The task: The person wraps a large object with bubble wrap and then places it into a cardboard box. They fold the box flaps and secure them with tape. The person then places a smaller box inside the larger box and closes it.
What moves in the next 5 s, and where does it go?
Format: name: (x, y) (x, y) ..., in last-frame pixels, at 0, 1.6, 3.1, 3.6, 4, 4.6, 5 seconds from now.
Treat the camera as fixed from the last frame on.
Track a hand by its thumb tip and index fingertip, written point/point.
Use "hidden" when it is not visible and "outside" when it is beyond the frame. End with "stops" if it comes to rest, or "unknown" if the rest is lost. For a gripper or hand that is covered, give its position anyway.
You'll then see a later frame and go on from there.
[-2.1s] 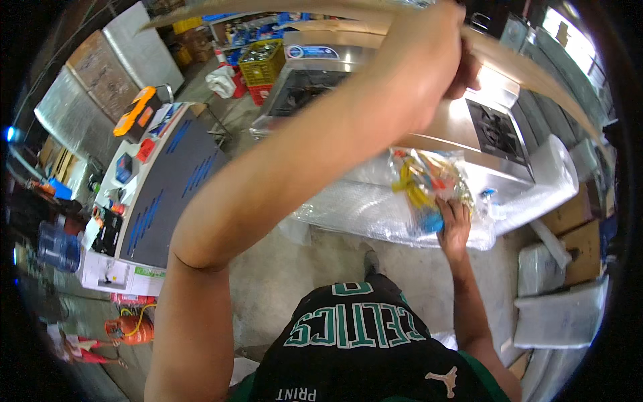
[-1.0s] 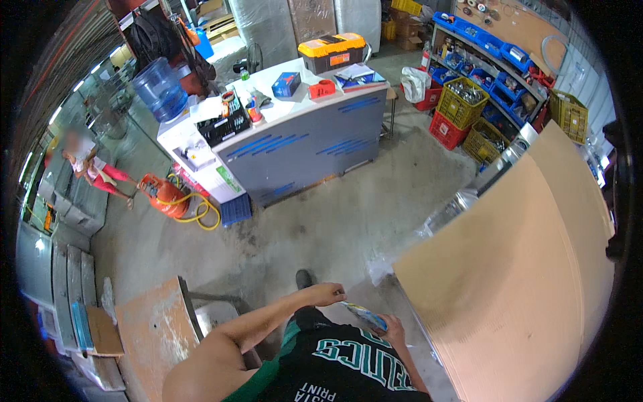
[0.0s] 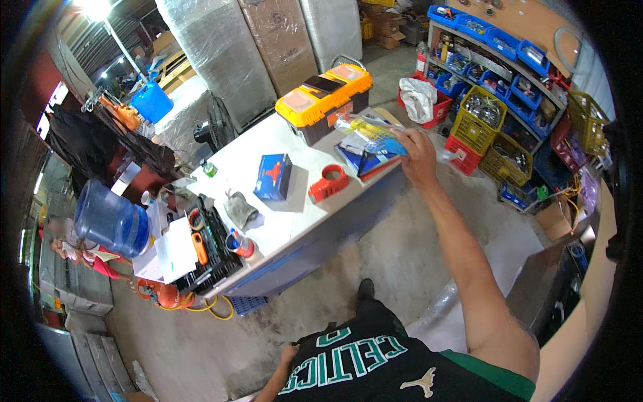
large flattened cardboard sheet: (588, 301) (588, 301) hidden hidden hidden hidden (567, 341)
left hand: (300, 343)/(296, 341) (436, 306)/(434, 305) (596, 181)/(590, 181) unknown
right hand: (406, 149)/(395, 129) outside (493, 396)/(490, 397) (475, 384)/(471, 393) (486, 375)/(478, 371) (488, 381)/(472, 379) (488, 387)/(474, 380)

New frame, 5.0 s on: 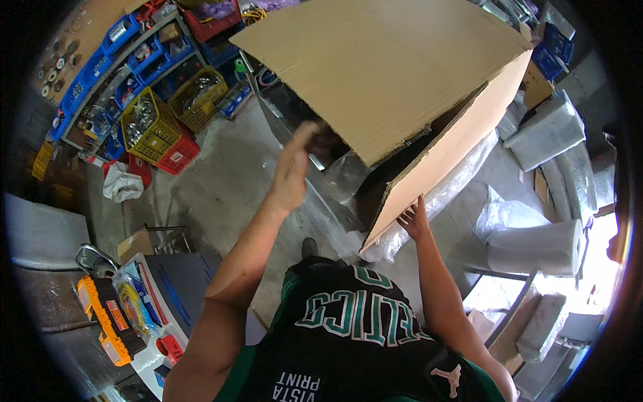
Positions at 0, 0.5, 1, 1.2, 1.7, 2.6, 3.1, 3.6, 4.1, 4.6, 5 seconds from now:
large flattened cardboard sheet: (407, 90) (410, 95) (401, 109) (399, 112) (369, 101) (419, 88) (400, 74) (385, 74) (366, 88) (370, 77) (366, 71)
left hand: (298, 152)/(331, 126) (394, 226)/(395, 212) (366, 228)/(368, 217) (345, 233)/(347, 221) (493, 377)/(444, 383) (438, 74)/(435, 46) (411, 86)/(406, 72) (429, 97)/(420, 79) (451, 145)/(438, 110) (442, 136)/(423, 110) (423, 113)/(402, 93)
right hand: (422, 195)/(409, 203) (430, 188)/(413, 188) (425, 178)/(411, 183) (435, 176)/(423, 183) (428, 169)/(423, 177) (424, 173)/(418, 183) (422, 174)/(417, 181) (428, 169)/(422, 176) (448, 157)/(435, 162) (452, 153)/(437, 163) (452, 159)/(434, 170)

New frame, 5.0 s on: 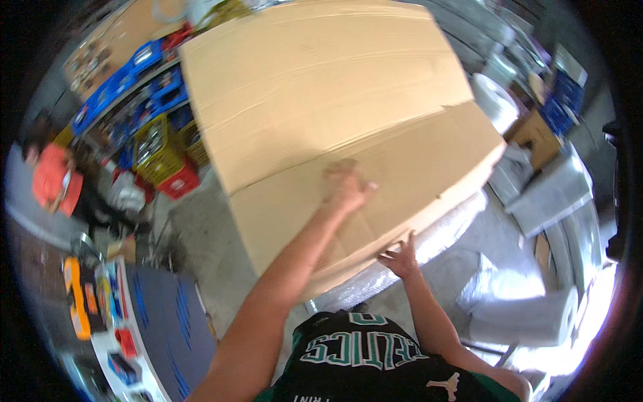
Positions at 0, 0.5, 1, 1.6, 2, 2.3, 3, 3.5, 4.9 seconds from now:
large flattened cardboard sheet: (337, 136) (364, 139) (397, 132) (399, 131) (411, 131) (431, 127) (425, 129) (410, 142) (361, 125)
left hand: (371, 185)/(353, 163) (347, 171)/(333, 150) (329, 171)/(320, 151) (324, 173)/(319, 154) (436, 208)/(439, 174) (431, 207)/(432, 172) (432, 209)/(432, 176) (422, 216)/(426, 184) (439, 211)/(440, 190)
right hand: (413, 232)/(398, 241) (405, 232)/(390, 242) (445, 203)/(431, 212) (461, 190)/(459, 188) (461, 192)/(464, 192) (470, 202)/(472, 210) (466, 207)/(464, 199) (462, 207)/(460, 190) (378, 121)/(377, 95)

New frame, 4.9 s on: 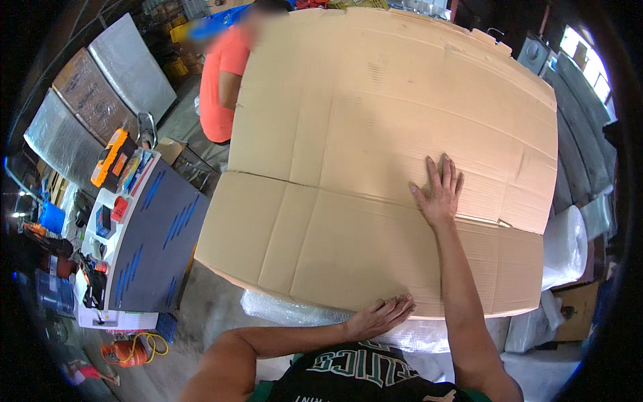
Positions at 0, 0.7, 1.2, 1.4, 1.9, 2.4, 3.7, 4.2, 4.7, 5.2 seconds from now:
large flattened cardboard sheet: (387, 181) (406, 163) (418, 167) (416, 160) (376, 150) (368, 153) (359, 173) (361, 172) (379, 170) (397, 174)
left hand: (393, 321)/(412, 304) (368, 163)/(359, 166) (375, 156)/(365, 157) (375, 159)/(366, 158) (384, 156)/(375, 156) (383, 156)/(376, 156) (385, 153)/(377, 155) (385, 155)/(378, 154) (376, 163)/(373, 159) (381, 126)/(398, 87)
right hand: (414, 188)/(432, 160) (421, 196)/(433, 188) (421, 190)/(439, 175) (421, 194)/(440, 178) (436, 153)/(453, 104) (417, 139)/(422, 85) (411, 137)/(404, 94) (383, 132)/(379, 88) (391, 161)/(396, 160) (385, 164)/(390, 163)

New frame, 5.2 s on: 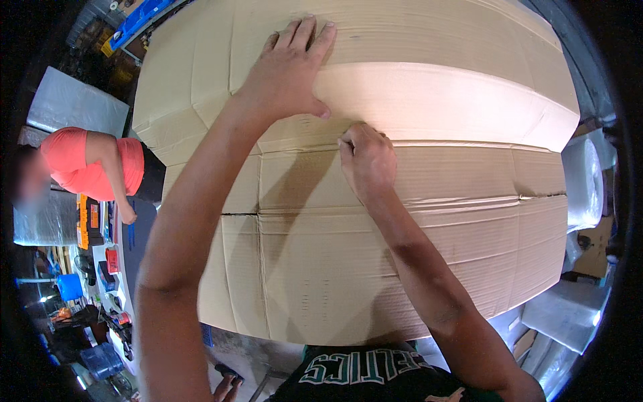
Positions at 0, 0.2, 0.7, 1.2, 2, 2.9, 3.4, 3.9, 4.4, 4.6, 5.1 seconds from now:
large flattened cardboard sheet: (362, 161) (363, 173) (358, 179) (429, 199) (450, 197) (310, 207) (305, 227) (294, 212) (288, 206) (294, 210) (299, 212)
left hand: (319, 94)/(328, 24) (320, 106)/(321, 37) (327, 105)/(322, 50) (311, 113)/(308, 68) (407, 106)/(404, 85) (186, 319)/(184, 322) (245, 303)/(258, 291) (232, 298)/(259, 285) (234, 293)/(261, 293) stops
right hand: (343, 143)/(350, 140) (342, 139)/(350, 140) (345, 138)/(353, 139) (333, 148)/(331, 133) (320, 152)/(319, 136) (360, 129)/(368, 128) (356, 113)/(368, 108) (340, 134)/(363, 111) (361, 155)/(387, 129) (371, 158)/(397, 131) (367, 160)/(395, 135)

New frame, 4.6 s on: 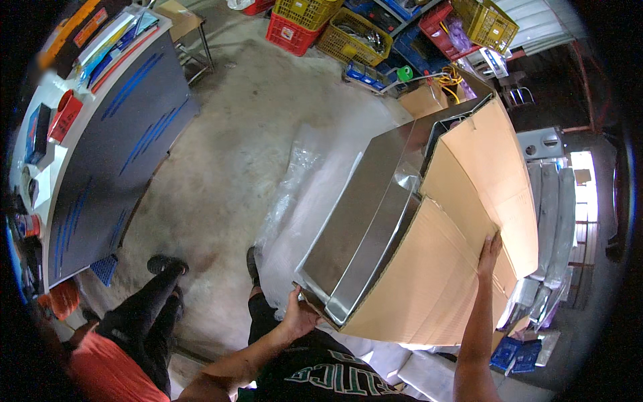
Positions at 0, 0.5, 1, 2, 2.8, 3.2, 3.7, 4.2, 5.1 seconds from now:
large flattened cardboard sheet: (447, 241) (452, 245) (441, 241) (470, 280) (465, 284) (456, 277) (462, 299) (464, 290) (466, 289)
long bubble wrap sheet: (296, 201) (296, 201) (296, 201) (296, 201) (296, 201) (296, 201) (296, 201) (350, 290) (368, 292)
left hand: (298, 285)/(326, 290) (301, 283)/(325, 293) (299, 279)/(322, 286) (388, 330)/(429, 305) (385, 323)/(432, 299) (391, 325)/(437, 303) (391, 323)/(437, 301) (389, 320)/(437, 311) (392, 318)/(434, 314)
right hand: (488, 237)/(498, 231) (489, 238)/(498, 233) (488, 232)/(497, 227) (484, 214)/(494, 214) (410, 344)/(408, 342) (396, 325)/(399, 318) (382, 336)/(373, 337) (375, 326)/(364, 311) (410, 311)/(403, 313)

